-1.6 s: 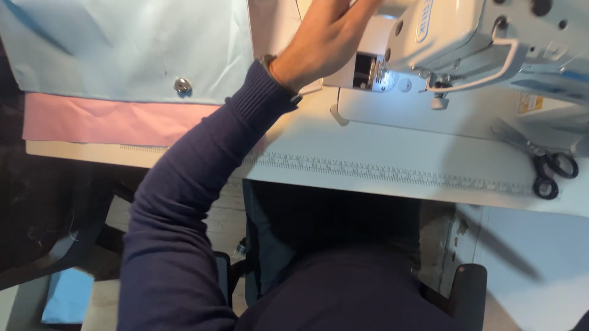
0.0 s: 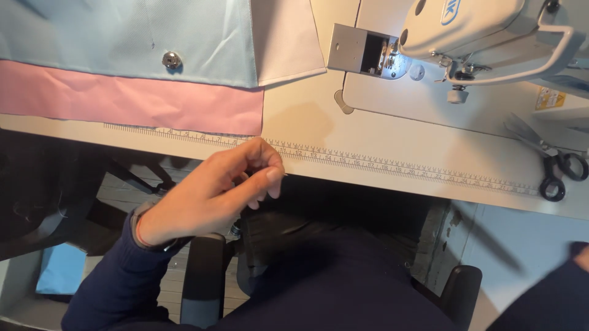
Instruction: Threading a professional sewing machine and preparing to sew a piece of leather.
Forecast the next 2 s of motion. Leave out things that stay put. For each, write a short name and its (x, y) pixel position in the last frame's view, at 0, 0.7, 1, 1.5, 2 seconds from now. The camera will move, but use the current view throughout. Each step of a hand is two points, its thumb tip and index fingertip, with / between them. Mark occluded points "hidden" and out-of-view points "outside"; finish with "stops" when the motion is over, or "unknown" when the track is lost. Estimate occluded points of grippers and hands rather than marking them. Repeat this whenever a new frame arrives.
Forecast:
thin white sewing thread: (287, 173) (365, 136) (395, 122) (441, 100) (439, 99)
left hand: (279, 179)/(280, 182) (409, 53)/(406, 38) (396, 67)/(399, 52) (390, 79)/(386, 70) (389, 77)/(384, 65)

